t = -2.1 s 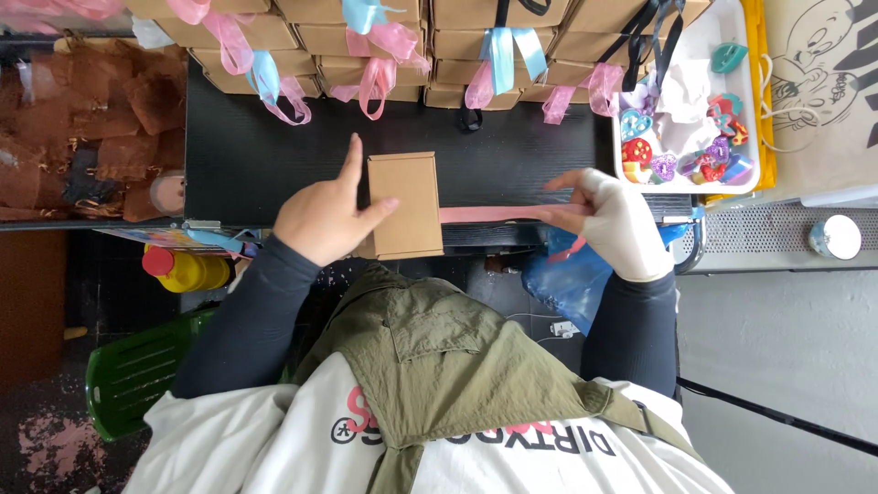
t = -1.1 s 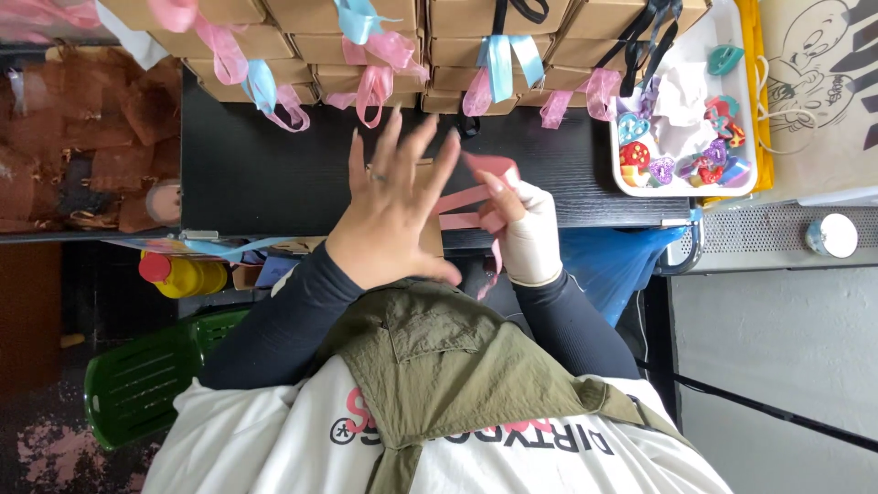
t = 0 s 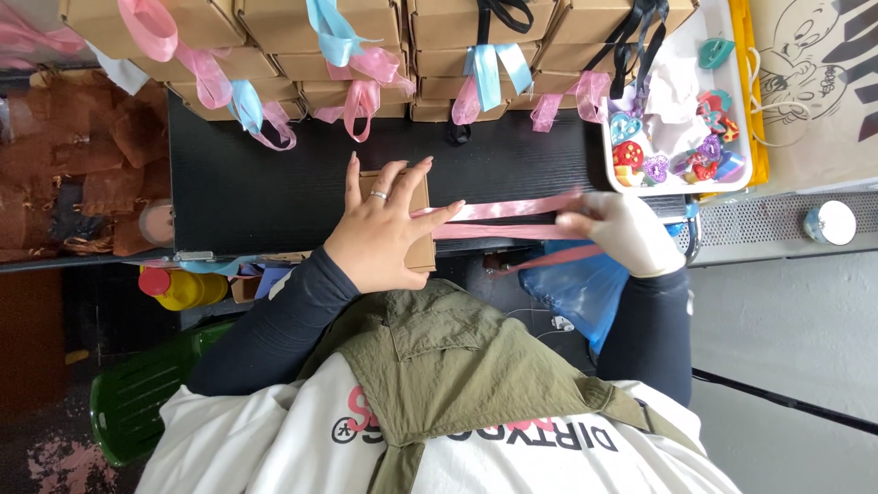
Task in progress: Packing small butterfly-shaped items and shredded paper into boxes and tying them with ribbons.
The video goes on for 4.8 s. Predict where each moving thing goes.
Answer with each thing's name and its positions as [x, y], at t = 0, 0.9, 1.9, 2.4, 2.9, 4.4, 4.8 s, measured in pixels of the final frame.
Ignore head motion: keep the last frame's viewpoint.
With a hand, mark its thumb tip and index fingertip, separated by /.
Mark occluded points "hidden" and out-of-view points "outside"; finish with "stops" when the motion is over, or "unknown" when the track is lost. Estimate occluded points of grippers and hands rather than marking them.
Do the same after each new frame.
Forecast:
small brown cardboard box: [401, 221] [401, 214] [420, 211] [443, 220] [454, 214] [491, 242] [530, 189]
pink satin ribbon: [501, 220] [500, 209] [418, 247] [430, 216] [442, 215] [476, 242] [495, 206]
left hand: [424, 280]/[459, 208] [433, 273]/[445, 185] [446, 197]/[426, 136] [420, 202]/[415, 140] [418, 209]/[434, 159] [411, 272]/[416, 271] [457, 275]/[469, 277]
right hand: [567, 214]/[572, 204] [592, 201]/[588, 213] [447, 180]/[465, 139] [458, 190]/[458, 174] [466, 217]/[498, 226] [546, 235]/[544, 261] [538, 240]/[497, 184]

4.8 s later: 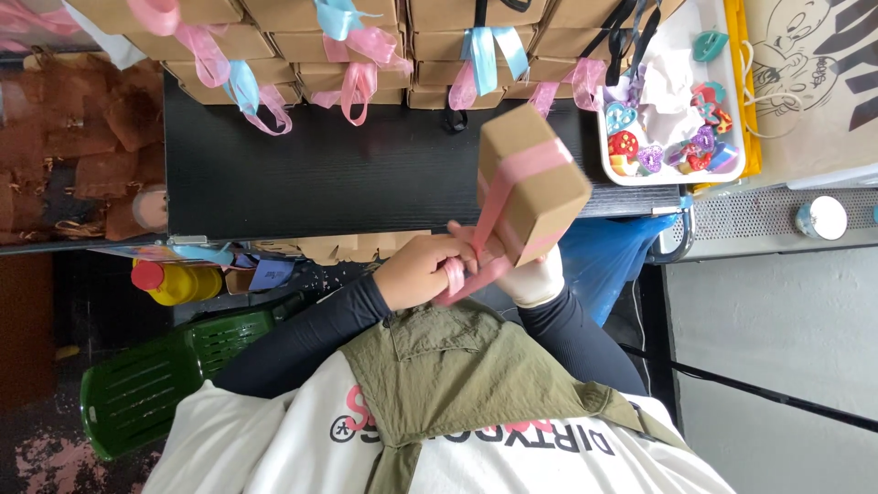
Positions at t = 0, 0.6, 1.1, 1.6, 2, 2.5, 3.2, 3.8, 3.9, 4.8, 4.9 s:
small brown cardboard box: [532, 182] [459, 226] [436, 211] [435, 200] [440, 200] [437, 196] [437, 199] [442, 196] stops
pink satin ribbon: [497, 199] [466, 240] [442, 224] [436, 204] [443, 195] [462, 192] [439, 190] [439, 193] [443, 193] [433, 176] [433, 175]
left hand: [457, 269]/[469, 270] [392, 215]/[425, 193] [413, 215]/[398, 176] [413, 194]/[382, 145] [417, 193]/[384, 151] [484, 257]/[478, 212] [382, 173]/[383, 158] [439, 212]/[429, 200] [444, 225]/[431, 200] [441, 198]/[431, 198] [440, 198]/[431, 195]
right hand: [539, 234]/[498, 177] [507, 236]/[502, 266] [488, 224]/[494, 226] [487, 189]/[501, 204] [491, 162]/[467, 188] [496, 162]/[482, 192] [491, 164]/[470, 197] [479, 184]/[474, 207] [474, 172]/[461, 192] [446, 223]/[450, 198] [443, 220]/[450, 197]

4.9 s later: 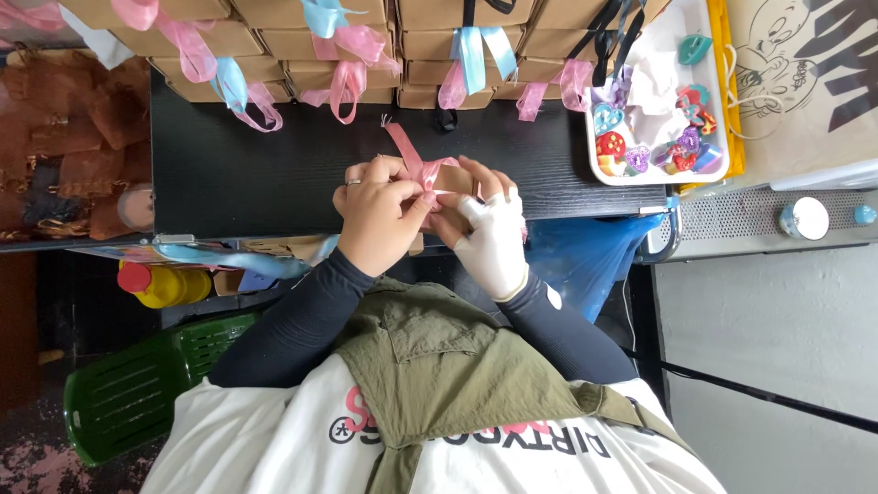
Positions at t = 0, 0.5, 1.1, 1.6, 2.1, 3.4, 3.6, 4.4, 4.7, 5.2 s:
small brown cardboard box: [439, 196] [436, 195] [421, 203] [419, 202] [427, 205] [431, 202] [434, 199] [434, 199] [424, 186] [429, 207]
pink satin ribbon: [424, 177] [436, 204] [420, 205] [415, 202] [423, 203] [424, 202] [428, 201] [435, 204] [427, 199] [424, 212]
left hand: [432, 200]/[422, 198] [431, 195]/[419, 196] [412, 225]/[399, 149] [387, 217]/[368, 223] [376, 207]/[360, 217] [421, 200]/[429, 185] [424, 203]/[415, 198] [428, 208]/[429, 163] [418, 204]/[426, 166] [423, 208]/[433, 202]
right hand: [434, 222]/[441, 199] [479, 287]/[491, 277] [441, 272]/[450, 262] [439, 197]/[463, 148] [456, 197]/[454, 180] [465, 208]/[441, 202] [463, 191]/[446, 180] [450, 170]/[446, 181] [423, 230]/[427, 229] [450, 213]/[460, 210]

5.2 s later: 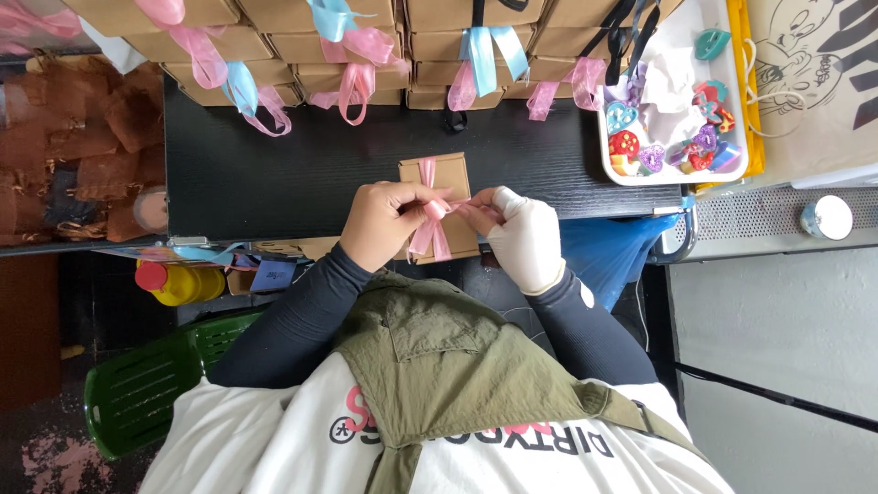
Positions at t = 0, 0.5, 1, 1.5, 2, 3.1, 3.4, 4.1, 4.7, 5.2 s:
small brown cardboard box: [439, 206] [446, 218] [459, 216] [453, 212] [316, 195] [228, 133] stops
pink satin ribbon: [434, 210] [443, 215] [451, 219] [444, 217] [316, 188] [222, 139] stops
left hand: [434, 206]/[443, 201] [449, 219]/[442, 172] [403, 220]/[380, 192] [424, 253]/[420, 226] [350, 230]/[353, 203] [254, 256]/[249, 262] [285, 274]/[280, 267] [284, 270]/[268, 244] stops
right hand: [460, 211]/[470, 209] [450, 224]/[451, 186] [484, 202]/[504, 213] [474, 190]/[483, 192] [490, 188]/[483, 173] [405, 273]/[406, 270] [356, 254]/[355, 245] [331, 232]/[339, 223] [339, 227]/[349, 223] [408, 240]/[389, 232]

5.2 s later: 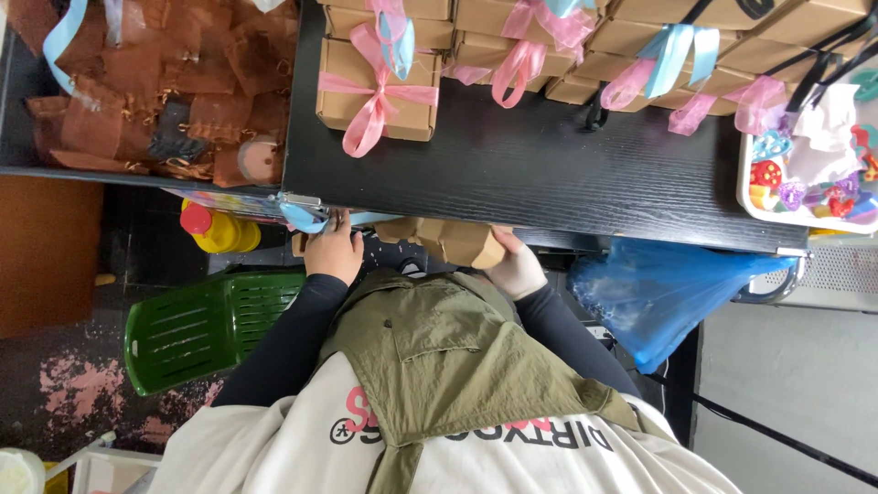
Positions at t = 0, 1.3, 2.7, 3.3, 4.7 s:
open brown cardboard box: [462, 243] [592, 144] [725, 185] stops
blue plastic bag: [658, 292] [658, 292] [634, 284] [646, 292] [648, 292]
left hand: [358, 233]/[345, 209] [547, 122]/[536, 112] [615, 284]/[606, 263] [586, 289]/[603, 245] [608, 293]/[603, 284]
right hand: [501, 233]/[479, 220] [686, 265]/[701, 278] [644, 274]/[638, 279] [576, 290]/[584, 265] [757, 290]/[746, 290]

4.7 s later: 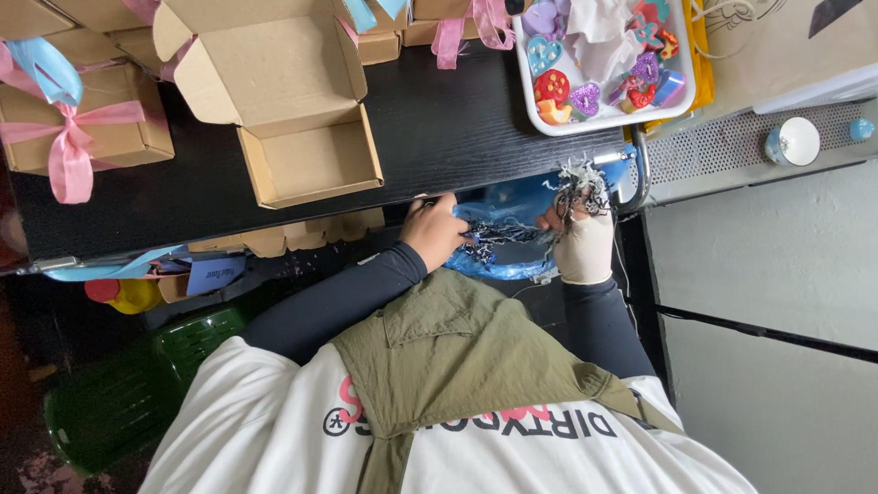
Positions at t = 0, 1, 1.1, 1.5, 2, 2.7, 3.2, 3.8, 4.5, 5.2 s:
open brown cardboard box: [295, 115] [295, 115] [295, 115] [295, 115] [295, 115] [295, 115] [295, 115] [295, 115] [348, 118] [341, 115]
bunch of black and white shredded paper: [579, 189] [493, 235] [491, 238] [586, 207] [502, 228] [343, 216] [347, 209] [353, 199] [335, 175] [361, 168]
blue plastic bag: [519, 226] [534, 217] [533, 217] [522, 221] [541, 212] stops
left hand: [468, 241]/[464, 233] [478, 240]/[480, 228] [479, 236]/[478, 228] [470, 237]/[469, 238] [461, 256]/[470, 240] [319, 157]/[378, 140] [356, 188]/[389, 161] [363, 181]/[386, 157] [349, 212]/[321, 173] [356, 239]/[330, 199]
right hand: [576, 193]/[571, 197] [487, 239]/[492, 207] [492, 255]/[487, 215] [574, 196]/[576, 193] [536, 240]/[509, 185] [352, 292]/[337, 225] [353, 191]/[326, 144] [376, 276]/[365, 159] [405, 204]/[395, 186] [400, 240]/[408, 183]

